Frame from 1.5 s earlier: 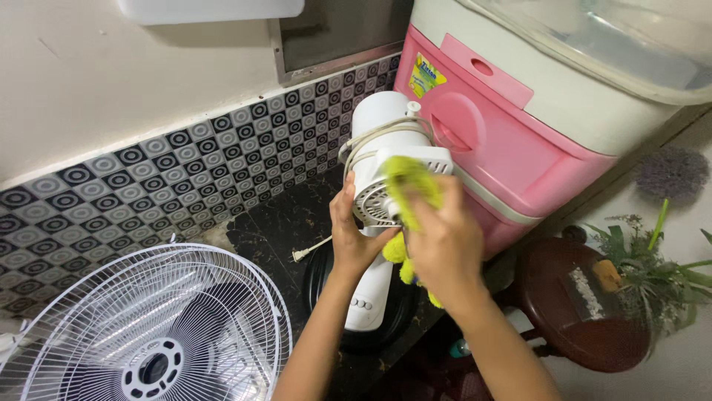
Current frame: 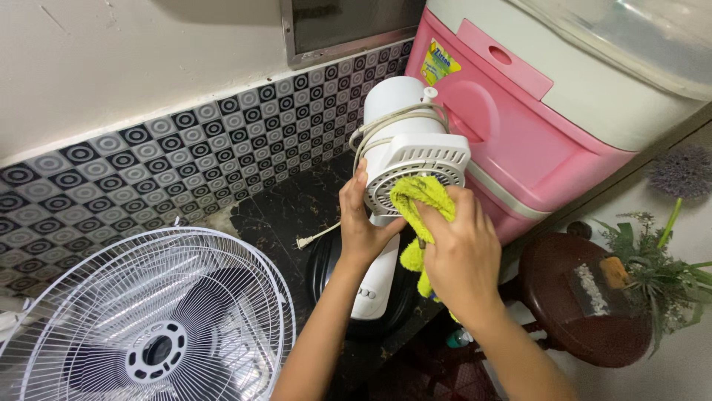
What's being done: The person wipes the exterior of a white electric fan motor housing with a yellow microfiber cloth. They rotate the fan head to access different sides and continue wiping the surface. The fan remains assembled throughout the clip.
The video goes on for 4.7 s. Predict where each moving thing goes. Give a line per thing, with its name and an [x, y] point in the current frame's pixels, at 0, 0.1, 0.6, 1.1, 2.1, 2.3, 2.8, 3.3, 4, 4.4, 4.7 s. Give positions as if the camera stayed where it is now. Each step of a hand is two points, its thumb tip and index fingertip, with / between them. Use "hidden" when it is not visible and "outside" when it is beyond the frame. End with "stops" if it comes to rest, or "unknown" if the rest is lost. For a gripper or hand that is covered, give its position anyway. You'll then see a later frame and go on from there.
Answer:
yellow microfiber cloth: [421, 212] [421, 214] [428, 214] [426, 212] [434, 213] [441, 220] [443, 242] [443, 236] [430, 251] [446, 210] [406, 261]
right hand: [434, 235]/[420, 203] [439, 236]/[423, 204] [443, 234]/[429, 206] [438, 240]/[426, 205] [449, 237]/[436, 206] [450, 235]/[439, 209] [449, 247]/[446, 220] [456, 242]/[448, 211] [433, 246]/[437, 224] [440, 233]/[452, 207] [410, 253]/[421, 226]

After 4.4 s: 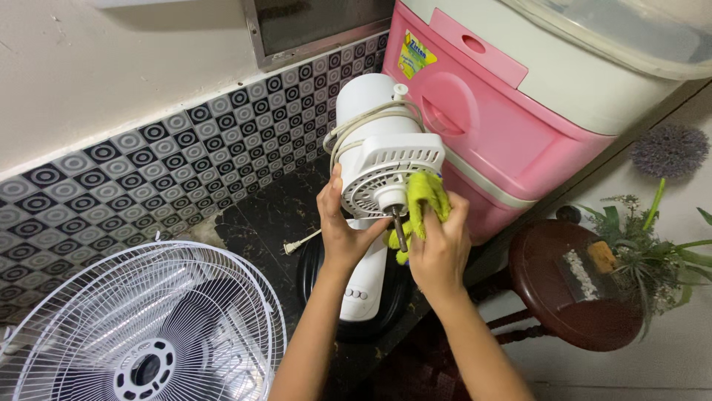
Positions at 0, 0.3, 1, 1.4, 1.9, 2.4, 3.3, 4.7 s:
yellow microfiber cloth: [421, 206] [386, 260] [386, 264] [386, 256] [363, 259] [348, 231] [345, 246] [341, 242]
left hand: [389, 217]/[336, 181] [386, 215]/[333, 181] [386, 217]/[333, 183] [385, 217]/[327, 176] [376, 216]/[321, 178] [354, 204]/[330, 177] [359, 204]/[330, 173] [345, 200]/[336, 172]
right hand: [417, 230]/[425, 203] [389, 252]/[398, 223] [397, 246]/[404, 218] [391, 245]/[397, 218] [371, 254]/[372, 229] [340, 249]/[352, 218] [333, 257]/[352, 222] [331, 257]/[346, 222]

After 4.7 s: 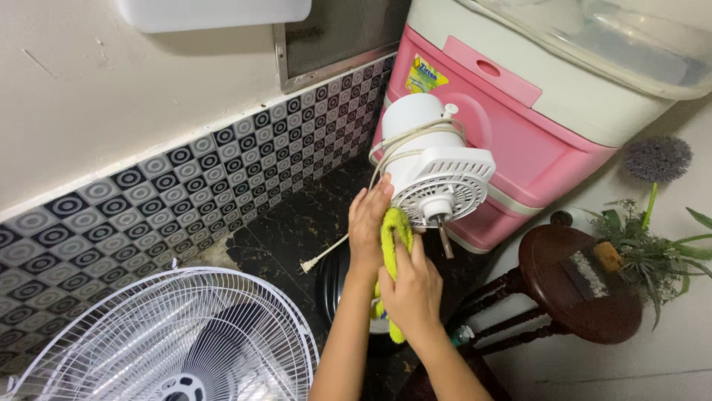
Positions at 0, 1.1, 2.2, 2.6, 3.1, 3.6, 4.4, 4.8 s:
yellow microfiber cloth: [392, 251] [400, 249] [393, 252] [397, 306] [391, 319] [426, 319] [400, 211] [374, 236]
left hand: [393, 210]/[391, 184] [405, 215]/[370, 183] [397, 218]/[377, 176] [377, 243]/[380, 239] [394, 292]/[388, 282] [423, 309]/[414, 272] [395, 213]/[391, 185] [371, 220]/[367, 196]
right hand: [383, 266]/[395, 231] [390, 252]/[404, 227] [387, 252]/[399, 223] [417, 296]/[402, 258] [413, 317]/[413, 293] [439, 286]/[442, 267] [467, 216]/[451, 210] [467, 223]/[455, 207]

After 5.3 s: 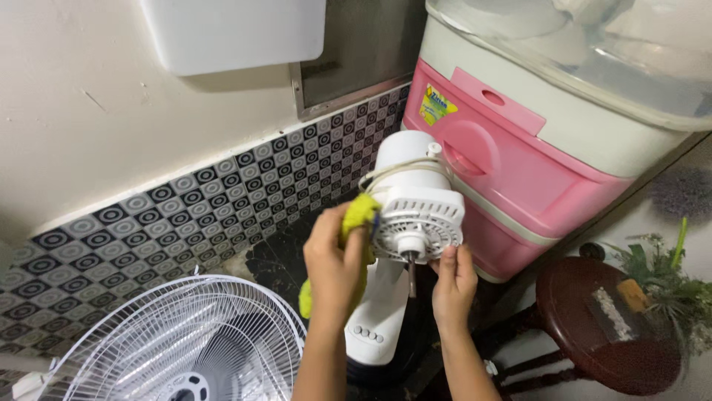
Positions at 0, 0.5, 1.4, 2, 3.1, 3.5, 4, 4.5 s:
yellow microfiber cloth: [357, 228] [442, 210] [406, 328] [428, 273] [421, 337] [458, 300] [397, 310] [431, 312]
left hand: [359, 227]/[355, 206] [442, 232]/[435, 189] [407, 335]/[401, 305] [420, 257]/[379, 209] [417, 255]/[373, 211] [414, 264]/[369, 216] [408, 260]/[371, 216] [424, 260]/[358, 226]
right hand: [451, 247]/[441, 244] [447, 240]/[467, 212] [387, 354]/[419, 323] [434, 270]/[410, 238] [417, 275]/[413, 226] [487, 275]/[478, 234] [419, 290]/[419, 266] [434, 269]/[446, 251]

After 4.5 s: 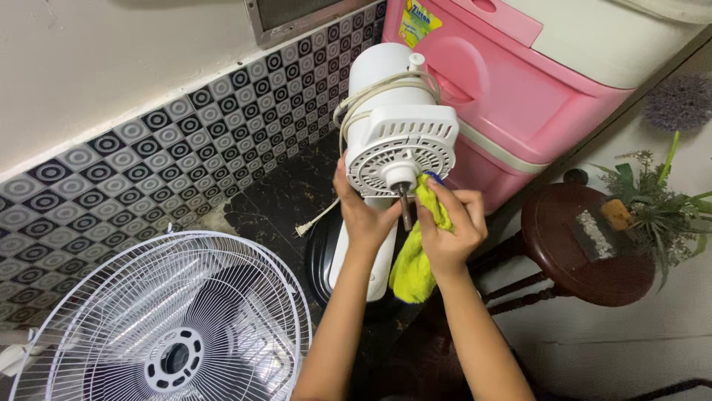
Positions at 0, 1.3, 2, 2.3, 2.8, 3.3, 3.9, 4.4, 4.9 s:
yellow microfiber cloth: [418, 247] [388, 264] [417, 259] [431, 246] [432, 247] [421, 260] [431, 265] [407, 266] [403, 263]
left hand: [411, 196]/[337, 161] [380, 182]/[345, 165] [421, 187]/[336, 166] [390, 209]/[328, 141] [371, 183]/[346, 91] [372, 162]/[338, 99] [384, 187]/[347, 92] [419, 158]/[408, 61] [426, 113]/[402, 63]
right hand: [422, 203]/[434, 183] [369, 208]/[365, 193] [426, 192]/[451, 168] [436, 180]/[438, 166] [444, 177]/[435, 168] [443, 153]/[430, 154] [412, 205]/[432, 180] [364, 203]/[388, 176] [368, 201]/[387, 184]

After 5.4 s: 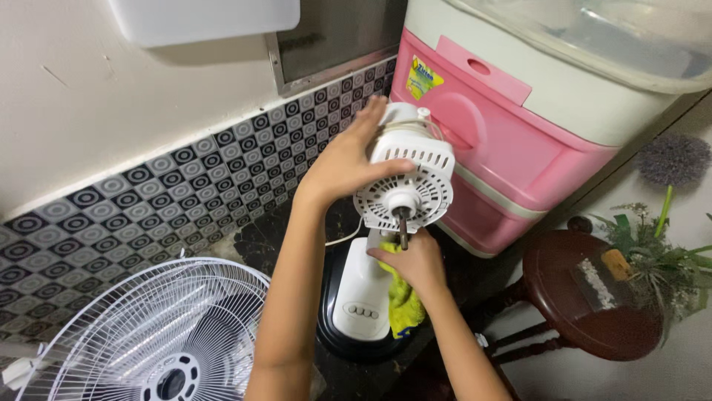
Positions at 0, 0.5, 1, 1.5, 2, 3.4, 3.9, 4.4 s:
yellow microfiber cloth: [403, 299] [445, 278] [411, 252] [408, 243] [414, 241] [415, 277] [438, 285] [426, 277]
left hand: [408, 164]/[381, 103] [413, 243]/[345, 179] [410, 229]/[343, 182] [408, 227]/[344, 182] [404, 231]/[347, 184] [391, 232]/[352, 188] [407, 222]/[408, 207] [402, 225]/[402, 213]
right hand: [371, 252]/[397, 229] [442, 223]/[467, 206] [426, 208]/[434, 191] [423, 196]/[418, 164] [449, 178]/[441, 144] [449, 243]/[439, 227] [437, 239]/[447, 221] [417, 236]/[428, 219]

